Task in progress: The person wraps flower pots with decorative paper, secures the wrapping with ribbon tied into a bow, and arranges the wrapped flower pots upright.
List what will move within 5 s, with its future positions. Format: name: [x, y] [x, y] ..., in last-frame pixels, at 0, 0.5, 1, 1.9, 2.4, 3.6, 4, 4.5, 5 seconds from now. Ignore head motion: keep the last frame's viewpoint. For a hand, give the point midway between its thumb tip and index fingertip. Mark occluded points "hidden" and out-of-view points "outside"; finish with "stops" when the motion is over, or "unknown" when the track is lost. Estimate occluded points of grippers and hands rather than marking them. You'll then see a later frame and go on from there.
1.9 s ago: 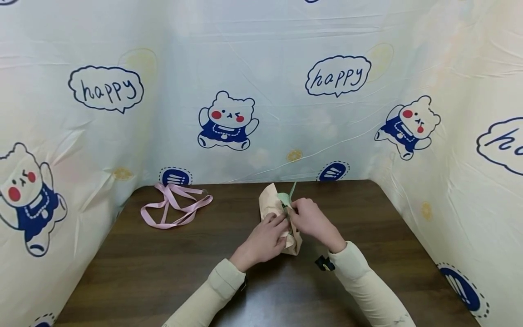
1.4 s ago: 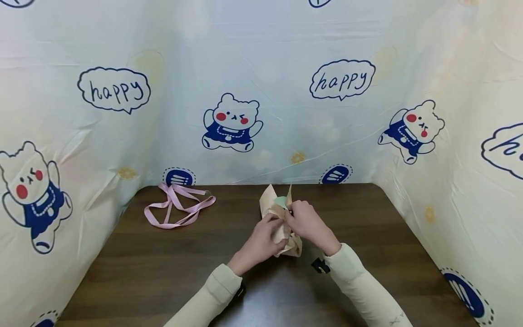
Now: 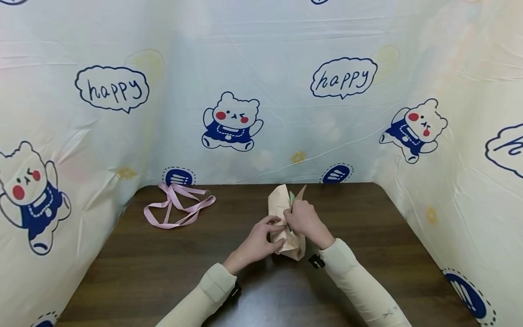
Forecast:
left hand: [278, 234] [279, 235] [275, 240] [263, 217] [266, 209] [270, 194] [266, 196] [259, 212] [264, 219]
right hand: [284, 217] [281, 217] [272, 220] [265, 223] [265, 219] [265, 222] stops

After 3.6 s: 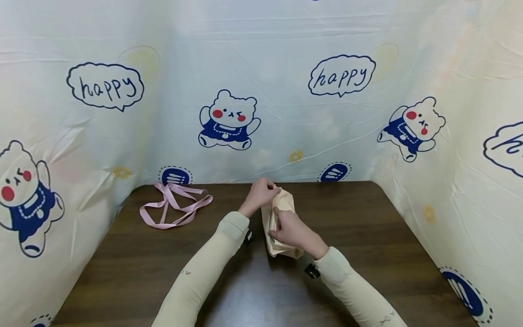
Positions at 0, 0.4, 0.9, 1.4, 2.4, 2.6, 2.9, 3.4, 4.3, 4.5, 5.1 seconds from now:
left hand: [268, 193] [263, 195] [257, 211] [262, 218] [259, 223] [259, 224] [257, 215] [259, 209] [255, 218] [255, 219] [217, 205]
right hand: [262, 222] [263, 220] [263, 222] [263, 224] [266, 240] [268, 242] [267, 241] [266, 240] [261, 235] stops

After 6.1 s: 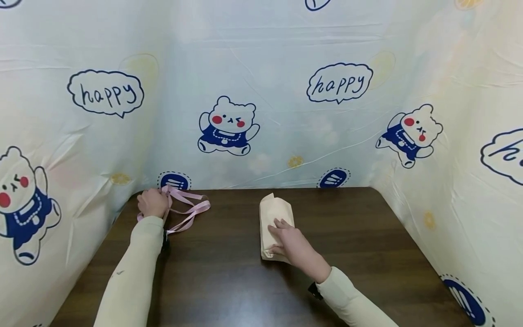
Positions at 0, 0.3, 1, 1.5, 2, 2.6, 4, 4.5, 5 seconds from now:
pink ribbon: [177, 209] [179, 203] [165, 214] [189, 224] [195, 224] [198, 225] stops
left hand: [154, 193] [167, 179] [225, 171] [273, 166] [276, 175] [265, 196] [274, 234] stops
right hand: [261, 240] [260, 240] [261, 240] [261, 240] [261, 239] [261, 239] [266, 239] [284, 224] [286, 211]

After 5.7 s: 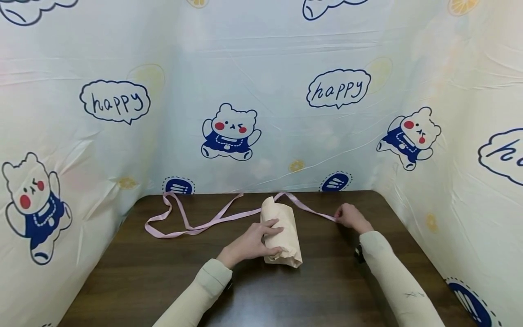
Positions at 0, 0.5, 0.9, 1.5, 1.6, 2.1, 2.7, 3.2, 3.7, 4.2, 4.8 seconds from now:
flower pot wrapped in peach paper: [280, 233] [280, 232] [280, 233] [280, 232] [280, 232] [280, 234] [277, 233] [277, 233] [277, 232] [275, 230] [265, 203]
pink ribbon: [222, 219] [237, 215] [239, 215] [254, 209] stops
left hand: [276, 239] [276, 239] [275, 239] [276, 240] [276, 240] [275, 240] [273, 242] [274, 241] [271, 240] [270, 239] [260, 210]
right hand: [330, 221] [357, 221] [310, 217] [358, 230] [366, 231] [328, 228] [275, 240] [274, 241] [273, 240] [271, 239] [261, 210]

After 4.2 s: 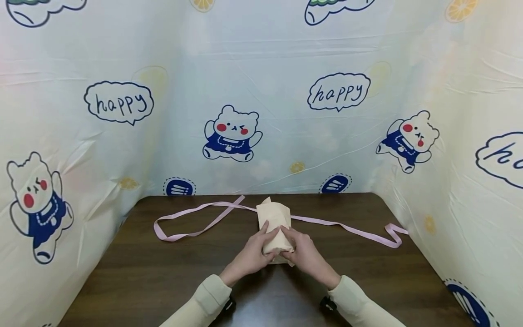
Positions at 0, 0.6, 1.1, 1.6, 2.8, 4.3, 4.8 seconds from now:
flower pot wrapped in peach paper: [276, 231] [267, 204] [266, 202] [267, 208] [267, 216] stops
left hand: [271, 240] [261, 211] [260, 209] [262, 212] [263, 223] [255, 223] [249, 219]
right hand: [272, 240] [262, 211] [261, 209] [262, 213] [263, 224] [258, 225] [258, 227]

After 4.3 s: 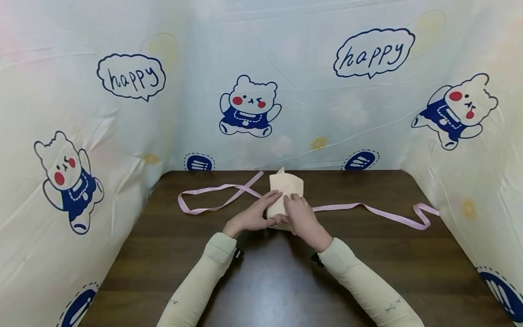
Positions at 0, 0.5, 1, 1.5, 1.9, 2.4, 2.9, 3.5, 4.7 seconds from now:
left hand: [272, 207] [266, 204] [226, 197] [222, 203] [217, 199] [228, 170] [273, 160] [332, 157] [279, 211]

